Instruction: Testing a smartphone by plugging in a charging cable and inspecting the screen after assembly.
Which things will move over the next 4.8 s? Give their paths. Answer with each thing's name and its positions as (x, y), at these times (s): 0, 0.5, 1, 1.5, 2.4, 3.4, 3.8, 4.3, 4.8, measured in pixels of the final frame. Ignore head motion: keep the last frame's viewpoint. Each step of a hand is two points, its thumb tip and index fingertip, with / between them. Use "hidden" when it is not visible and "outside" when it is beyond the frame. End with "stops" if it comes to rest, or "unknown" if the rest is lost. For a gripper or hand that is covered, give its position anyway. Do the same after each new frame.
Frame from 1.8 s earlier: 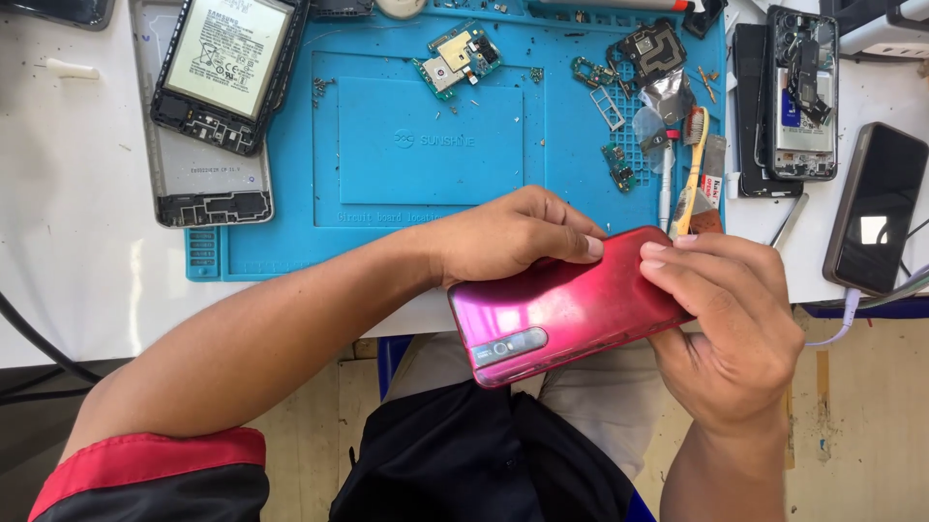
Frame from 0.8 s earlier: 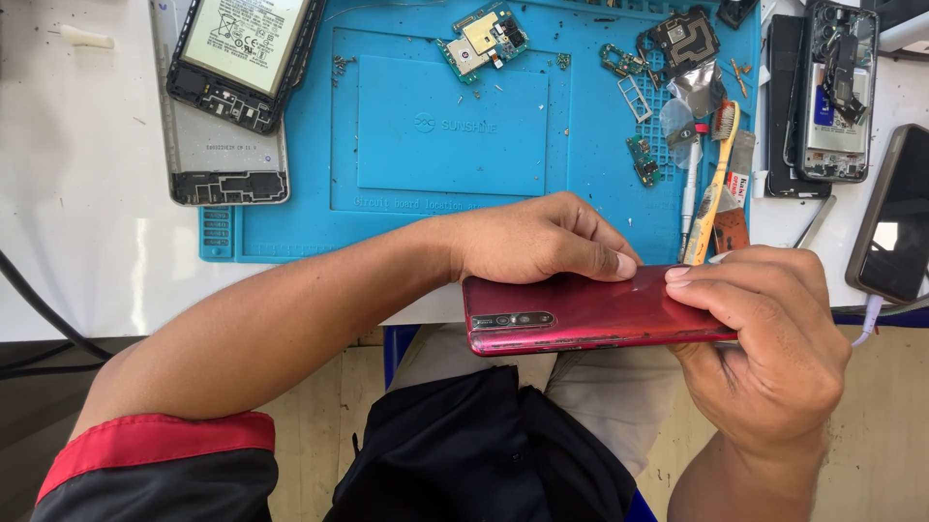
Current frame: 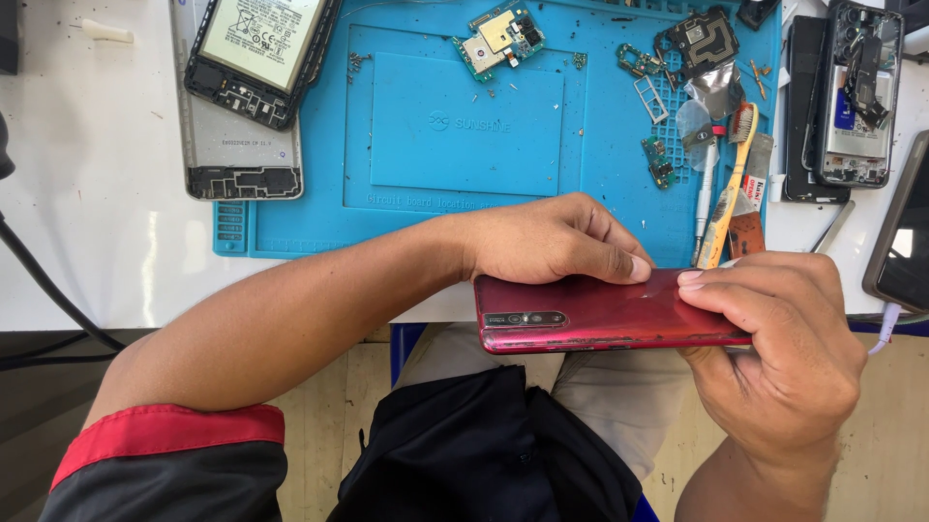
left hand: (647, 271)/(648, 308) (647, 270)/(646, 308) (646, 277)/(647, 316) (646, 276)/(645, 316) (644, 276)/(644, 315) (644, 276)/(628, 317) stops
right hand: (666, 308)/(693, 293) (664, 308)/(695, 293) (665, 315)/(693, 300) (660, 312)/(689, 300) (655, 310)/(686, 300) (653, 319)/(713, 286) (656, 319)/(708, 288) (650, 319)/(702, 290) (649, 320)/(694, 289)

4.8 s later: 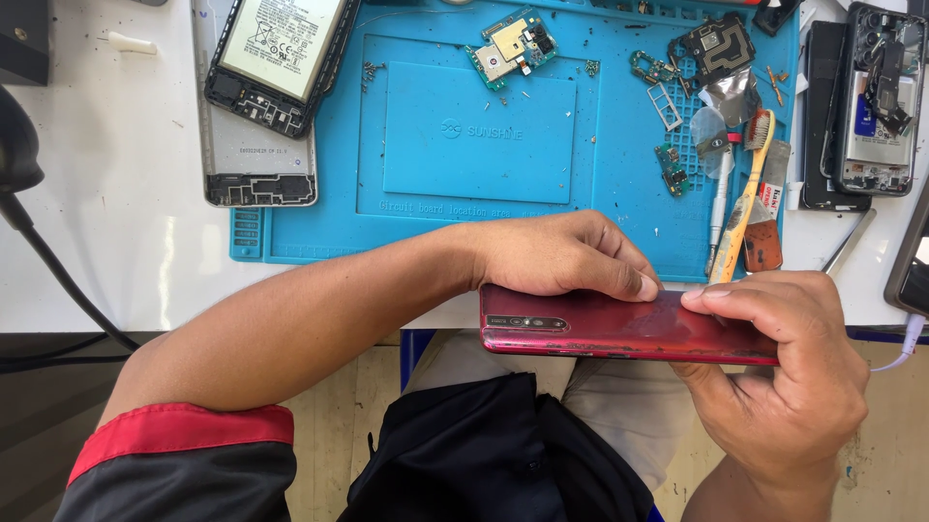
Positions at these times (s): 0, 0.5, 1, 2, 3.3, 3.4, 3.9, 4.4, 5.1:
red Vivo smartphone: (631, 325) (631, 325) (632, 323) (624, 305) (638, 228) (643, 224) (619, 192) (609, 173) (604, 170)
left hand: (655, 290)/(645, 328) (653, 290)/(647, 327) (654, 288)/(646, 328) (625, 293)/(639, 351) (680, 252)/(733, 216) (690, 226)/(736, 213) (609, 107)/(674, 163) (588, 79)/(658, 134) (585, 77)/(651, 133)
right hand: (664, 331)/(710, 300) (662, 330)/(706, 301) (661, 330)/(704, 297) (664, 339)/(711, 303) (668, 338)/(650, 282) (666, 372)/(646, 285) (726, 384)/(708, 353) (732, 373)/(741, 369) (731, 371)/(738, 363)

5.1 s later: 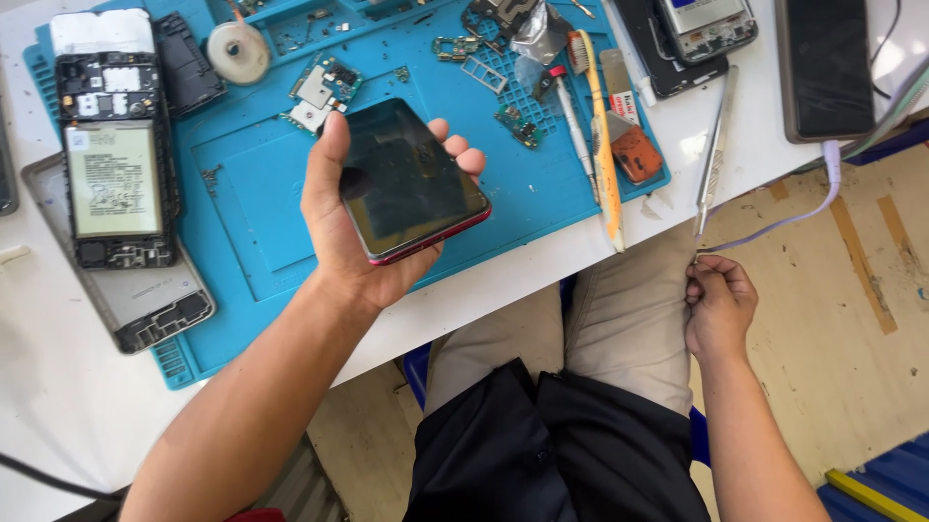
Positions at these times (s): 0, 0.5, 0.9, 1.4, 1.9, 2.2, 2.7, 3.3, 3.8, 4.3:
red Vivo smartphone: (408, 180) (419, 179) (420, 182) (409, 187) (412, 182) (411, 182) (412, 184) (392, 174) (332, 146) (348, 155)
pale pink charging cable with white plug: hidden hidden hidden (928, 60) (922, 69) (781, 202) (854, 225) (760, 260) (724, 255) (703, 241)
left hand: (328, 120)/(440, 125) (370, 121)/(456, 138) (376, 124)/(463, 139) (365, 133)/(455, 143) (368, 129)/(459, 138) (368, 127)/(458, 138) (371, 130)/(460, 140) (315, 125)/(430, 125) (234, 106)/(360, 84) (249, 108)/(375, 102)
right hand: (701, 273)/(702, 262) (719, 268)/(716, 258) (671, 262)/(669, 250) (718, 229)/(725, 205) (710, 226)/(712, 226) (741, 228)/(733, 234) (822, 230)/(818, 241) (699, 348)/(697, 352) (708, 317)/(714, 318) (702, 278)/(704, 272)

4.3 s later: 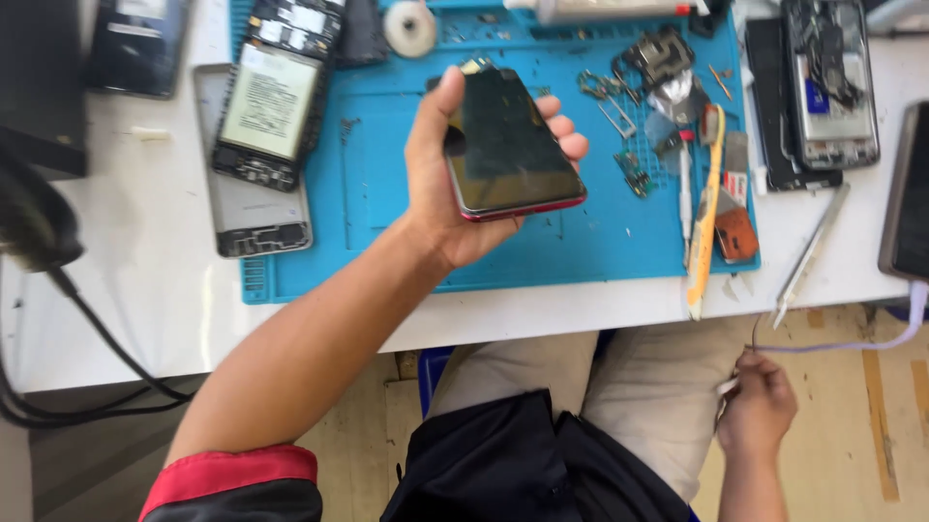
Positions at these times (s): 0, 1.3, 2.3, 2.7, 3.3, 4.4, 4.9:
red Vivo smartphone: (508, 142) (530, 158) (570, 175) (591, 190) (585, 200) (547, 173) (542, 167)
pale pink charging cable with white plug: (755, 334) (792, 352) (745, 408) (784, 385) (767, 375) (781, 361) (779, 358)
left hand: (450, 74)/(549, 104) (491, 102)/(611, 141) (571, 178)/(602, 128) (605, 235)/(607, 153) (597, 230)/(623, 168) (545, 154)/(599, 139) (550, 149)/(591, 130)
right hand: (742, 369)/(747, 363) (741, 369)/(734, 407) (760, 369)/(713, 396) (717, 363)/(641, 373) (649, 386)/(626, 391) (616, 342)/(599, 319) (597, 322)/(582, 274)

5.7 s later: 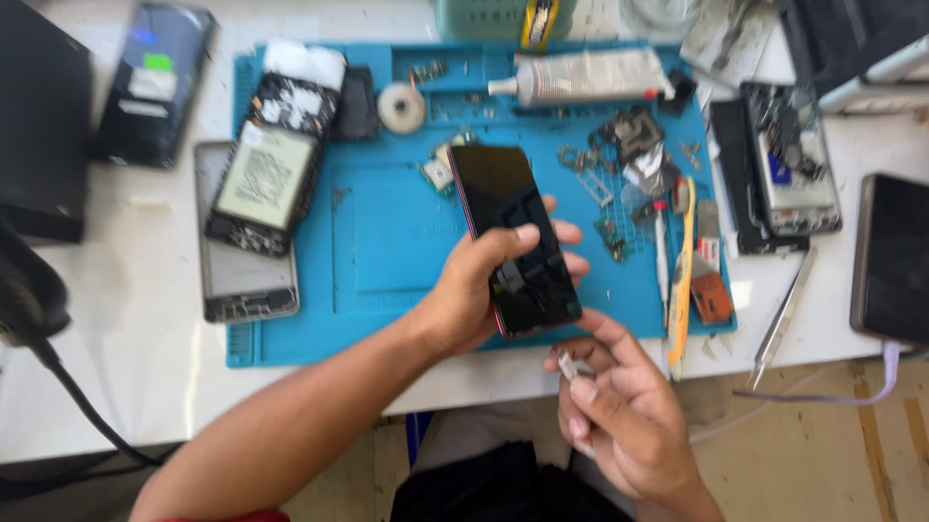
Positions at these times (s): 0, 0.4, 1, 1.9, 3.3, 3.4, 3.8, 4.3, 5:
red Vivo smartphone: (515, 239) (517, 235) (507, 230) (497, 228) (481, 219) (482, 218) (493, 218) (488, 226) (532, 267)
pale pink charging cable with white plug: (733, 416) (737, 394) (712, 392) (720, 405) (710, 412) (707, 414) (700, 422) (687, 424) (669, 428)
left hand: (531, 231)/(555, 203) (532, 230)/(559, 199) (515, 211)/(549, 189) (533, 253)/(545, 181) (513, 226)/(527, 171) (513, 226)/(527, 171) (500, 221)/(553, 167) (434, 175)/(549, 178) (492, 222)/(607, 251)
right hand: (581, 382)/(575, 315) (591, 367)/(588, 337) (560, 363)/(560, 341) (566, 353)/(568, 342) (556, 353)/(556, 322) (553, 354)/(554, 320) (544, 361)/(548, 331) (542, 372)/(546, 329) (529, 405)/(527, 383)

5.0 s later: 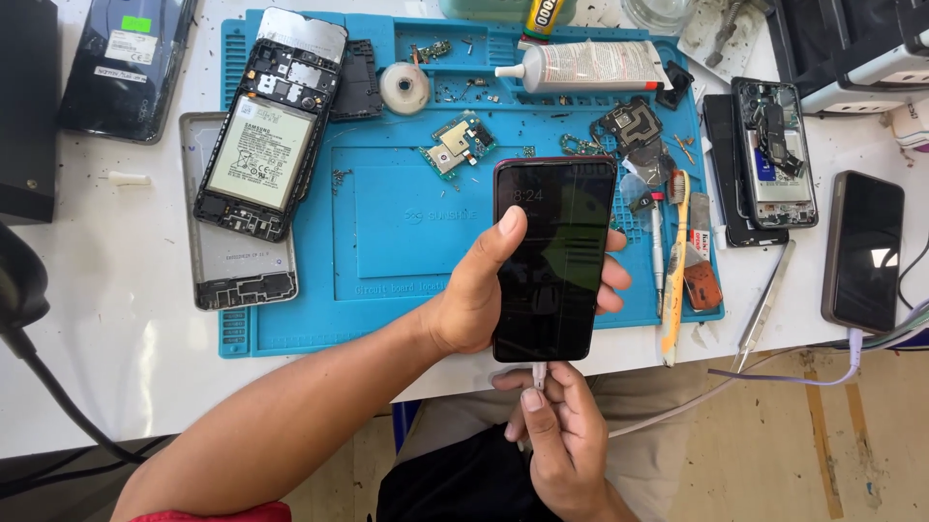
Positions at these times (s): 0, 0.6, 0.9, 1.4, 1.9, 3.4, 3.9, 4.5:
red Vivo smartphone: (552, 258) (550, 260) (551, 261) (545, 254) (558, 293) (575, 339) stops
pale pink charging cable with white plug: (668, 415) (666, 416) (665, 416) (590, 434) (671, 404) (567, 424) stops
left hand: (518, 212)/(621, 244) (516, 214)/(617, 247) (520, 211)/(617, 248) (551, 210)/(588, 239) (572, 222)/(577, 272) (612, 284)/(597, 317) (613, 282)/(587, 317) (612, 283)/(587, 318)
right hand: (533, 395)/(529, 374) (530, 399)/(529, 373) (527, 402)/(528, 378) (600, 391)/(612, 341) (551, 436)/(578, 356) (641, 387)/(649, 374) (632, 384)/(641, 372) (617, 383)/(628, 373)

